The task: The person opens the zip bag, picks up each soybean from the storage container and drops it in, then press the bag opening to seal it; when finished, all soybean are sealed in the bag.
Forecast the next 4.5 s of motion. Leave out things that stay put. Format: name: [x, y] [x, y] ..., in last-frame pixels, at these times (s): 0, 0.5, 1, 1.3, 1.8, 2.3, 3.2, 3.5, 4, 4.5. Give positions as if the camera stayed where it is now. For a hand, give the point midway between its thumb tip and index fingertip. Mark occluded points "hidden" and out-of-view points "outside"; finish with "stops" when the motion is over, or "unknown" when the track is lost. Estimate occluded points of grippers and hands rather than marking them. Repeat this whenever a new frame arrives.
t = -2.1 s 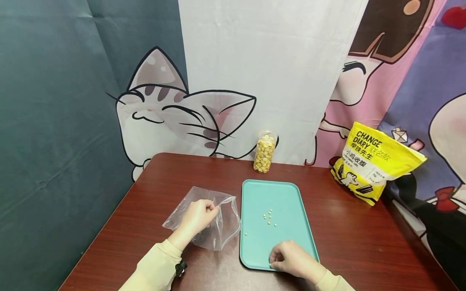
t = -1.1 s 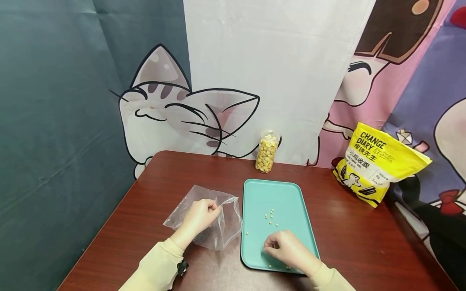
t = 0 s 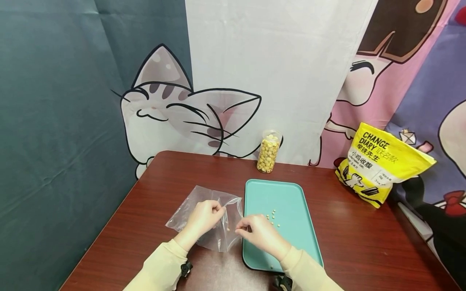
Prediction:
soybean: [272, 268] [272, 268] [272, 268] [272, 268] [272, 268] [268, 264] [258, 246] [248, 236] [236, 229] hidden
right hand: [236, 234] [243, 237] [258, 248] [269, 260] [272, 267] [268, 266] [257, 249] [247, 238] [235, 232] [234, 232]

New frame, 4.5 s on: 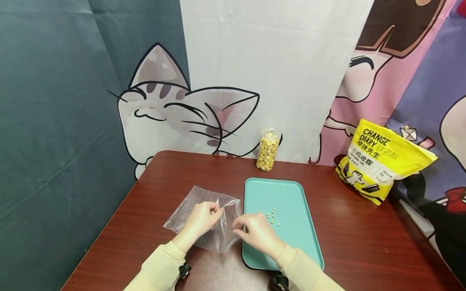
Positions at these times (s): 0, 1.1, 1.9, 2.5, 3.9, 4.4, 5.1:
soybean: [279, 224] [279, 224] [275, 226] [279, 227] [238, 227] hidden hidden
right hand: [233, 232] [281, 226] [276, 228] [281, 228] [237, 230] [233, 232] [253, 231]

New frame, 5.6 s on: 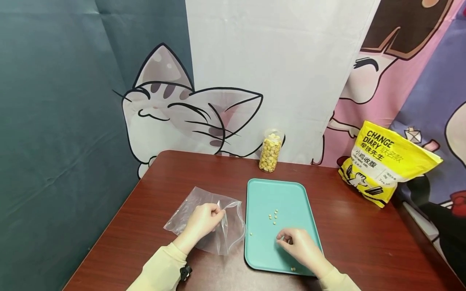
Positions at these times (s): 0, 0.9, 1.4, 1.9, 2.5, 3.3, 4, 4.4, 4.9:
soybean: [294, 269] [294, 269] [294, 269] [294, 268] [296, 267] [264, 238] [242, 235] hidden hidden
right hand: [277, 244] [293, 270] [295, 272] [295, 272] [298, 271] [264, 242] [242, 237] [247, 234] [271, 254]

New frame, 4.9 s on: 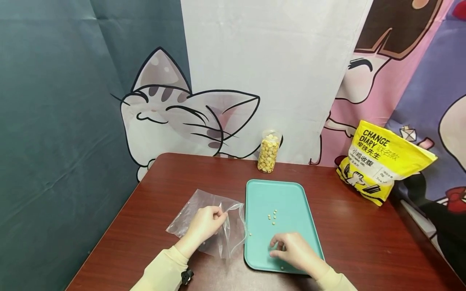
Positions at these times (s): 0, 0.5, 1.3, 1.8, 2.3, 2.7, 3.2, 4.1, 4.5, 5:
soybean: [282, 268] [282, 268] [279, 266] [269, 252] [244, 236] [236, 232] hidden hidden hidden hidden
right hand: [270, 254] [281, 266] [281, 268] [272, 257] [245, 239] [237, 235] [251, 234] [301, 252] [315, 271] [320, 274]

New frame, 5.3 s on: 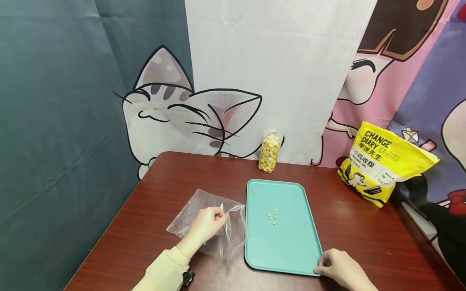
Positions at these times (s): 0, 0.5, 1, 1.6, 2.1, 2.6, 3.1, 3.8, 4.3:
soybean: [315, 270] [316, 270] [316, 270] [317, 269] [318, 267] [310, 260] [273, 237] [236, 231] hidden
right hand: [320, 275] [320, 276] [320, 275] [323, 274] [324, 272] [314, 265] [273, 241] [235, 233] [257, 235]

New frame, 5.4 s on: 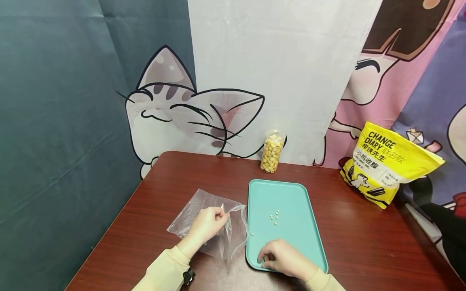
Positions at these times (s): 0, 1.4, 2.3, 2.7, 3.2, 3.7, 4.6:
soybean: [263, 265] [248, 243] hidden hidden hidden hidden hidden
soybean: [253, 234] [253, 234] [253, 234] [253, 234] [251, 235] [252, 235] [244, 230]
right hand: [261, 267] [247, 248] [252, 229] [257, 230] [251, 237] [252, 238] [244, 233]

